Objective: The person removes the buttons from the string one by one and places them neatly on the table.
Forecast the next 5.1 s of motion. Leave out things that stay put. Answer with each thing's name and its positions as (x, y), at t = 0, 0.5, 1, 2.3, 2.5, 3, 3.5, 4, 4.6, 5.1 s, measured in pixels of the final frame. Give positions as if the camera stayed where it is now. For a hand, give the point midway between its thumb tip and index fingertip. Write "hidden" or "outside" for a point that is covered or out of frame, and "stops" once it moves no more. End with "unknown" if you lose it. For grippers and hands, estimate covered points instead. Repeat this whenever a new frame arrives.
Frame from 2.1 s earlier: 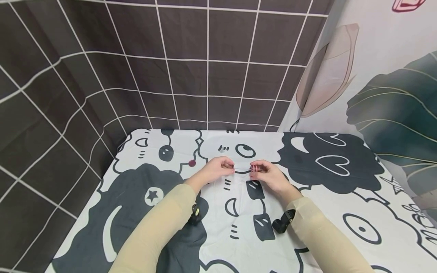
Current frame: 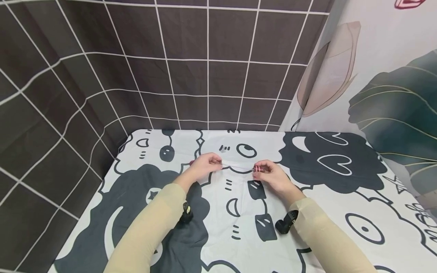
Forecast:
brown button: (220, 162) (216, 161) (210, 160) (200, 157) (200, 157) (197, 156) (196, 157) (197, 161) (199, 163) (200, 164)
left hand: (224, 164) (221, 163) (215, 162) (205, 158) (204, 158) (202, 158) (200, 158) (202, 163) (204, 164) (205, 165)

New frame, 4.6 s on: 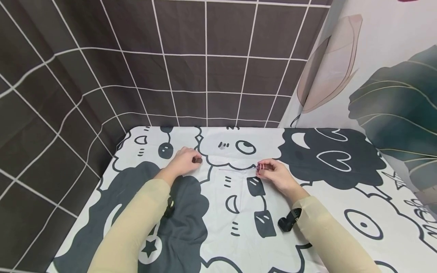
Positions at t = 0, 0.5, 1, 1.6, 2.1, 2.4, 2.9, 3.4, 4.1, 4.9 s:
left hand: (203, 162) (204, 162) (205, 163) (205, 162) (208, 162) (211, 162) (216, 161) (223, 160) (232, 166) (235, 164)

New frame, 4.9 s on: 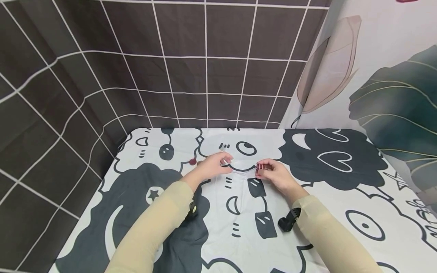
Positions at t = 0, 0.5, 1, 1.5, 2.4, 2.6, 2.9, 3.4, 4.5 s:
left hand: (236, 165) (241, 166) (243, 167) (249, 168) (255, 168) stops

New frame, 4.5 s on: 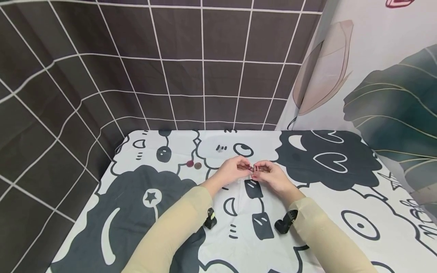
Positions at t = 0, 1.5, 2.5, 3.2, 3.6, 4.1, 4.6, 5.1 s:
dark red button: (250, 168) (235, 167) (223, 165) (217, 162) (212, 158) (206, 157) (206, 161) (207, 165)
left hand: (253, 168) (239, 169) (227, 166) (221, 163) (216, 159) (210, 158) (211, 162) (211, 167)

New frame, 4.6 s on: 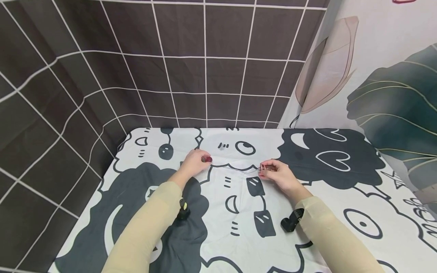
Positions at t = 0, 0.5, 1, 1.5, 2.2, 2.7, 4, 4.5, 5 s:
left hand: (213, 160) (213, 165) (212, 164) (212, 165) (221, 162) (224, 163) (234, 164) (237, 165) (241, 165)

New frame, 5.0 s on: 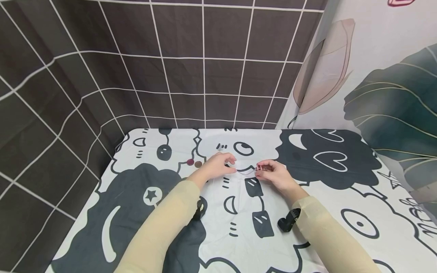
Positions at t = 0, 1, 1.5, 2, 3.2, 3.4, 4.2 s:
left hand: (239, 166) (245, 167) (248, 168) (253, 169) (259, 171) stops

